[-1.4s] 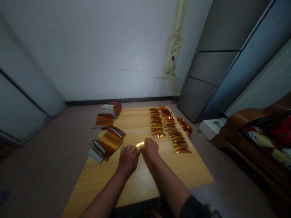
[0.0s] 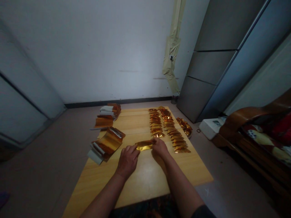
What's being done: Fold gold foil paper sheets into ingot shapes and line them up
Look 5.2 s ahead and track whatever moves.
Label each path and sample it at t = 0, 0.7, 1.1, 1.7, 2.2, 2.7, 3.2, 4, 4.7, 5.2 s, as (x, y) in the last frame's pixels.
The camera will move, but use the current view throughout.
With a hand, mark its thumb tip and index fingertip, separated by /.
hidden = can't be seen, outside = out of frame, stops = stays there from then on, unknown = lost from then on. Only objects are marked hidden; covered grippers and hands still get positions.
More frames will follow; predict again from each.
gold foil paper sheet with white back: (144, 145) (144, 147) (144, 148) (143, 148) (144, 148) (143, 151) stops
left hand: (137, 154)/(140, 153) (138, 153)/(142, 148) (140, 155)/(142, 154) (138, 154)/(138, 156) (134, 154)/(139, 146) (135, 158)/(141, 155) (138, 163)/(141, 158) (139, 161)/(141, 157) (139, 157)/(140, 156) (139, 157)/(141, 156)
right hand: (153, 147)/(150, 142) (152, 146)/(150, 146) (152, 146)/(151, 146) (152, 150)/(149, 148) (152, 151)/(149, 150) (152, 153)/(151, 155) (152, 153)/(151, 155) (152, 152)/(153, 154) (149, 147)/(146, 142) (147, 146)/(146, 147)

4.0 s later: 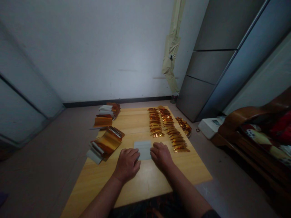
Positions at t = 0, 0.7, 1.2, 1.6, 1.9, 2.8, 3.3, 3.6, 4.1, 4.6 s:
left hand: (139, 161)/(141, 156) (138, 156)/(140, 156) (138, 157)/(140, 156) (137, 156)/(140, 155) (137, 156)/(140, 156) (139, 159)/(142, 155) (141, 157)/(142, 155) (140, 157)/(142, 155) (141, 154)/(141, 155) (140, 156)/(141, 154)
right hand: (151, 152)/(152, 154) (149, 146)/(145, 141) (147, 145)/(146, 146) (147, 152)/(144, 150) (147, 152)/(144, 150) (149, 158)/(149, 157) (147, 156)/(147, 156) (150, 157)/(147, 154) (148, 152)/(147, 154) (148, 150)/(147, 152)

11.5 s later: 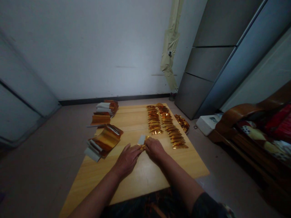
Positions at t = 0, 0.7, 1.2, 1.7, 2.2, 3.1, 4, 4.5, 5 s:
left hand: (137, 155)/(144, 150) (137, 156)/(144, 150) (137, 156)/(143, 151) (141, 156)/(144, 153) (141, 155)/(143, 153) (139, 158)/(143, 154) (138, 147)/(137, 147) (140, 151)/(142, 149) (141, 151)/(142, 148)
right hand: (145, 146)/(144, 145) (145, 145)/(145, 145) (145, 146)/(146, 146) (148, 145)/(147, 146) (149, 146)/(147, 146) (145, 148)/(146, 146) (145, 153)/(142, 153) (144, 156)/(142, 154) (148, 155)/(145, 152)

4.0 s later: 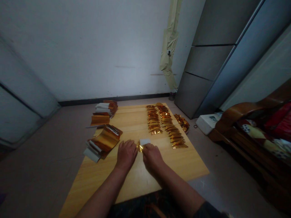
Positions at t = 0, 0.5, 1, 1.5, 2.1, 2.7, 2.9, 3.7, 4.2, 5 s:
left hand: (137, 147)/(137, 148) (140, 151)/(141, 149) (141, 151)/(141, 148) (140, 152)/(144, 149) (140, 155)/(144, 152) (137, 157)/(144, 152) stops
right hand: (145, 153)/(142, 153) (144, 156)/(141, 155) (147, 155)/(145, 153) (148, 153)/(148, 155) (147, 154)/(146, 154) (148, 149)/(148, 151) (148, 149)/(148, 152) (149, 147)/(148, 149) (150, 147)/(148, 149) (152, 147)/(148, 148)

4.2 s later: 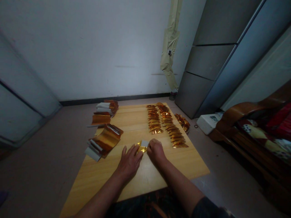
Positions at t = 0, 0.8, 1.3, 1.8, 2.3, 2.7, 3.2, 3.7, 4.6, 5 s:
left hand: (139, 157)/(143, 152) (138, 158)/(144, 152) (138, 158)/(144, 152) (140, 150)/(142, 148) (138, 150)/(140, 151) (138, 150)/(142, 149) (140, 151)/(144, 145) (140, 152)/(142, 149) (141, 152)/(144, 142) (142, 151)/(144, 144)
right hand: (150, 147)/(149, 149) (152, 146)/(149, 147) (150, 147)/(148, 146) (147, 156)/(145, 155) (149, 156)/(147, 155) (146, 154)/(145, 154) (143, 152)/(142, 153) (144, 152)/(141, 153) (145, 148)/(144, 149) (144, 148)/(143, 150)

